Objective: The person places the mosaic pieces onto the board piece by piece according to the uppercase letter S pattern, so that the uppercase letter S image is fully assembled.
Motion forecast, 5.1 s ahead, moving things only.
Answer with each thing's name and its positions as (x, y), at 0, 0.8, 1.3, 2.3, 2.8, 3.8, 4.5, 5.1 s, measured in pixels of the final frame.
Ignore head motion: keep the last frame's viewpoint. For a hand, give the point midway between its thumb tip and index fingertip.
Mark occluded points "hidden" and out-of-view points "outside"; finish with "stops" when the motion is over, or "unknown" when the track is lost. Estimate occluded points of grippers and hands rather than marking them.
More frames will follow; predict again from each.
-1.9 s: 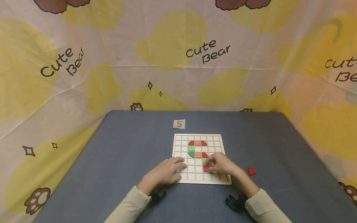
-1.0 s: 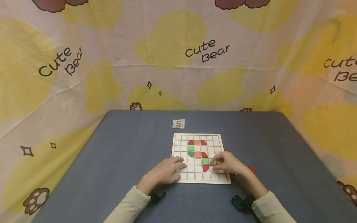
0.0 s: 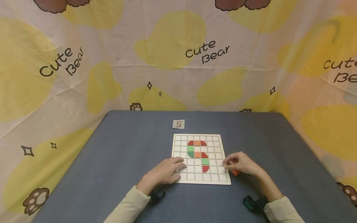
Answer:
orange square mosaic tile: (235, 172) (235, 172) (235, 171) (233, 167) (229, 166) (217, 166) (212, 167) (206, 167)
right hand: (222, 167) (231, 168) (234, 171) (232, 168) (228, 167) (218, 167) (212, 168) (206, 169)

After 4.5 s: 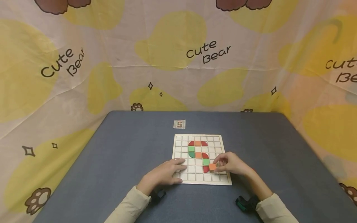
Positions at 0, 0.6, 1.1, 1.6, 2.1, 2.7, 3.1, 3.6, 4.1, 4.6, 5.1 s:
orange square mosaic tile: (213, 167) (206, 168) (202, 168) (200, 169) stops
right hand: (213, 169) (207, 169) (203, 171) (200, 171) (199, 171) (199, 171) (200, 170) (207, 168) (216, 166) (227, 163) (241, 163)

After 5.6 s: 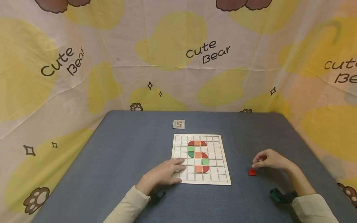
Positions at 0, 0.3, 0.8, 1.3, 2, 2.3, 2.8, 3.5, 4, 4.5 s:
red quarter-circle mosaic tile: (252, 172) (252, 172) (252, 172) (250, 171) (247, 169) (246, 169) (246, 169) (240, 166) (234, 163) (224, 164)
right hand: (252, 167) (254, 171) (254, 173) (249, 174) (246, 172) (247, 172) (246, 171) (240, 168) (234, 166) (225, 166)

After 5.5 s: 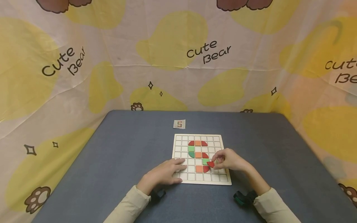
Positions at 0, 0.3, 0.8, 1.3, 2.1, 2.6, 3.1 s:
red quarter-circle mosaic tile: (211, 164) (208, 165) (204, 165) (200, 165) (194, 167) stops
right hand: (212, 167) (208, 167) (204, 167) (200, 168) (195, 169) (192, 171) (192, 171)

